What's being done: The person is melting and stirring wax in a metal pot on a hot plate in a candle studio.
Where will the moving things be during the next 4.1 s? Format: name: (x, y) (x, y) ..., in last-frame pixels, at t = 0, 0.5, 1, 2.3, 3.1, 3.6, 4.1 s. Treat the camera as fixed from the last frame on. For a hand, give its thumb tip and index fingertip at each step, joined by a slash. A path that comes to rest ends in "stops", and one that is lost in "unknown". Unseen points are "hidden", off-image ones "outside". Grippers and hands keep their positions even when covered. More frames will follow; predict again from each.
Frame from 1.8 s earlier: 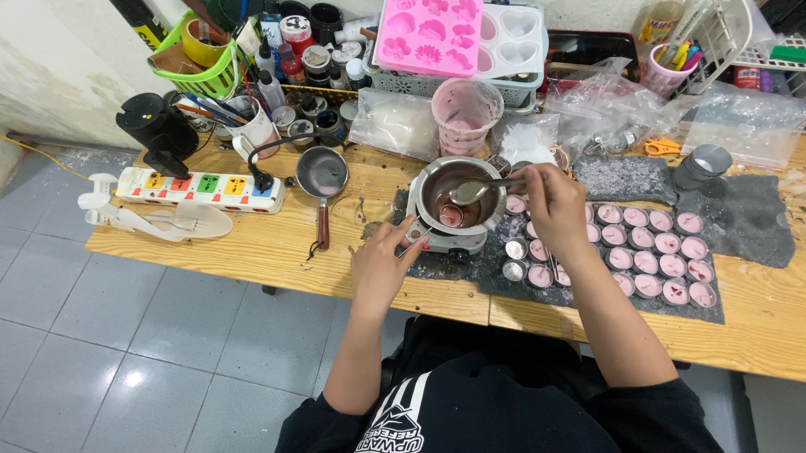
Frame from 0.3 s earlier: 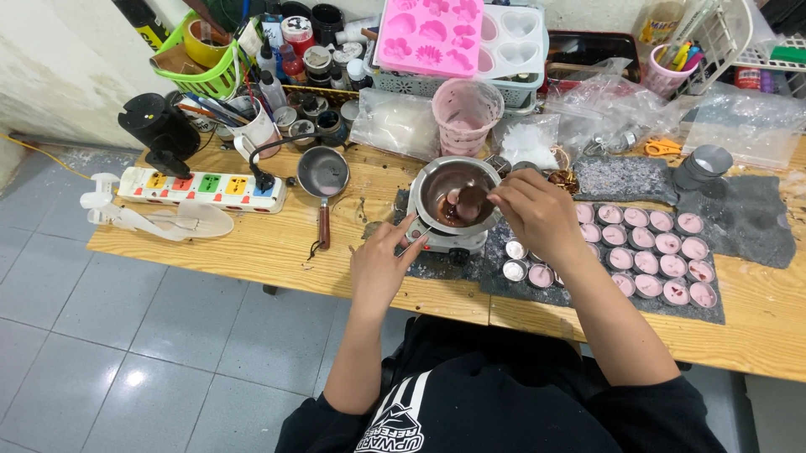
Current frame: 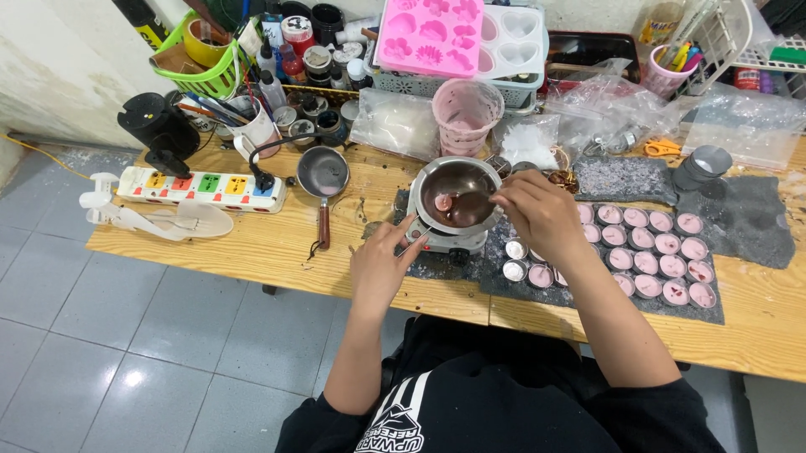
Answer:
metal spoon: (480, 203) (482, 191) (485, 188) (464, 213) (475, 202) (484, 189) (483, 204)
small pink wax lump: (448, 202) (439, 213) (449, 219) (455, 221) (459, 220) stops
right hand: (490, 203)/(493, 199) (497, 198)/(497, 192) (503, 196)/(505, 193) (475, 222)/(472, 210) (490, 204)/(491, 199) (505, 189)/(503, 183) (556, 211)/(568, 215)

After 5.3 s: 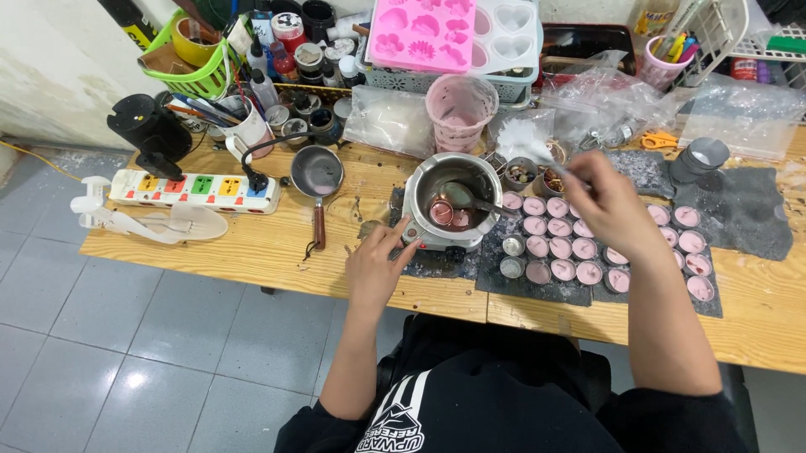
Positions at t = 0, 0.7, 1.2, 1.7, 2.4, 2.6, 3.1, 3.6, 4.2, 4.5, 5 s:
metal tweezers: (555, 166) (457, 187) (474, 176) (468, 184) (471, 185) (483, 206) (511, 219) (518, 217) (568, 211) (542, 223) (562, 217)
aluminium tealight cup: (441, 213) (441, 213) (452, 188) (462, 189) (455, 191) (458, 208) (474, 209) (482, 207) (531, 197) (513, 226) (510, 225)
pink wax disc with wick: (441, 213) (441, 213) (457, 191) (448, 198) (437, 201) stops
right hand: (569, 175)/(574, 171) (474, 199)/(468, 199) (501, 180)/(491, 171) (485, 186)/(481, 177) (499, 193)/(492, 185) (512, 226)/(500, 212) (526, 232)/(527, 224) (532, 232)/(534, 225) (584, 225)/(590, 221) (550, 229)/(552, 225) (563, 231)/(564, 218)

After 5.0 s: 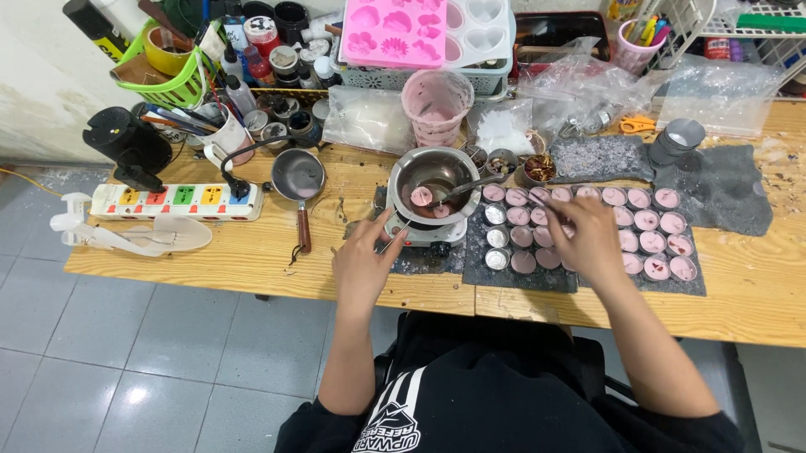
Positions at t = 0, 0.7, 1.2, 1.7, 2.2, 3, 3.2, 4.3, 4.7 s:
metal spoon: (469, 186) (469, 186) (452, 175) (457, 177) (451, 195) (443, 188) (444, 176) (446, 197) (442, 188)
pink wax disc with wick: (421, 196) (421, 196) (423, 206) (438, 220) (434, 214) (420, 192) (428, 197) (416, 212) (427, 214)
left hand: (405, 236)/(391, 211) (394, 239)/(373, 216) (354, 226)/(354, 214) (347, 225)/(355, 220) (343, 229)/(351, 224) (343, 230)/(349, 224) (345, 228)/(337, 217) (394, 238)/(379, 215) (395, 239)/(380, 217)
right hand: (547, 219)/(547, 206) (504, 223)/(511, 200) (474, 174)/(471, 168) (491, 180)/(481, 174) (479, 205)/(472, 192) (464, 200)/(458, 192) (464, 196)/(457, 186) (465, 198)/(461, 193) (466, 193)/(461, 186)

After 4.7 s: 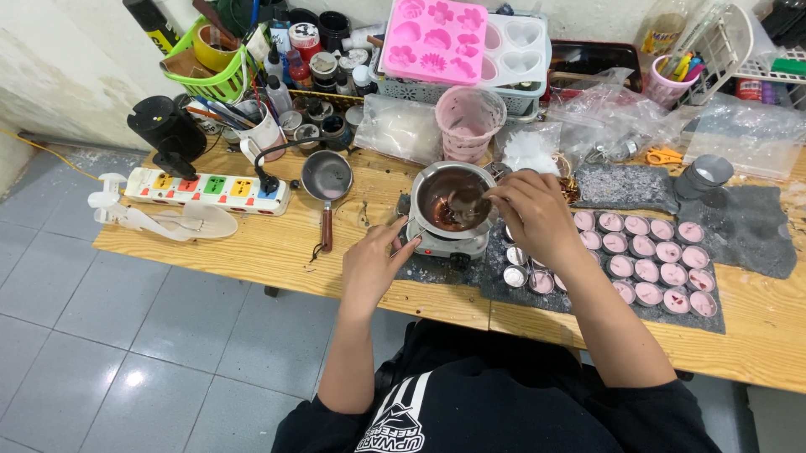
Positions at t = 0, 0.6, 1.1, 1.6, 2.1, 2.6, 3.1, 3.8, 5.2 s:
metal spoon: (472, 198) (469, 214) (475, 202) (475, 196) (475, 194) (472, 195) (471, 190) (476, 190) (475, 204)
pink wax disc with wick: (451, 221) (440, 219) (443, 213) (451, 217) (453, 207) (447, 211) (449, 212) (453, 201) hidden

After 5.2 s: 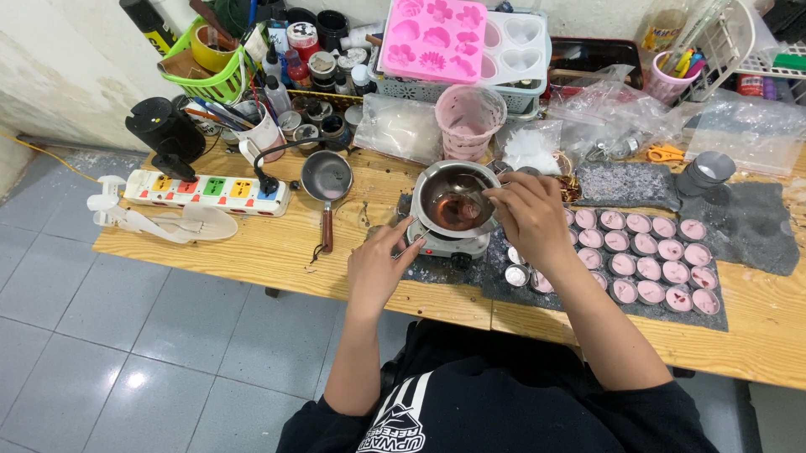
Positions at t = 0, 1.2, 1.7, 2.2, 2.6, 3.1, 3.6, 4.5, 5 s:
metal spoon: (476, 203) (459, 230) (463, 238) stops
metal tweezers: hidden hidden hidden (549, 199) (484, 186) (482, 186) (594, 185) (624, 175) (490, 195)
right hand: (492, 202)/(489, 195) (480, 267)/(463, 253) (534, 242)/(548, 242) (542, 229)/(555, 235) (497, 195)/(497, 182) (492, 188)/(495, 183) (585, 185)/(589, 181) (644, 184)/(650, 186) (499, 204)/(501, 194)

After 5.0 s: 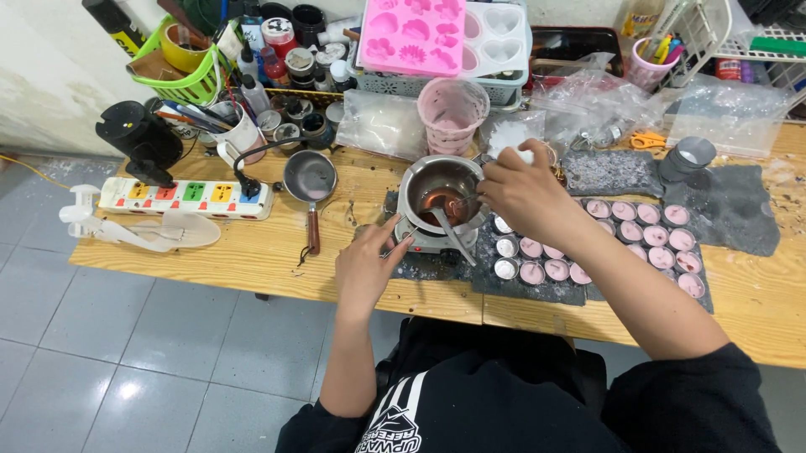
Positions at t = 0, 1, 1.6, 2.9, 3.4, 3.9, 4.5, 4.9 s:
metal tweezers: (476, 191) (517, 173) (596, 196) (538, 206) (516, 182) (482, 193) (574, 246) (559, 245)
pink tealight candle: (505, 203) (505, 203) (505, 203) (505, 203) (479, 188) (446, 202) stops
right hand: (485, 200)/(487, 189) (527, 179)/(529, 174) (625, 179)/(629, 179) (544, 207)/(549, 204) (544, 189)/(545, 185) (497, 200)/(498, 192) (565, 236)/(569, 236) (543, 238)/(556, 232)

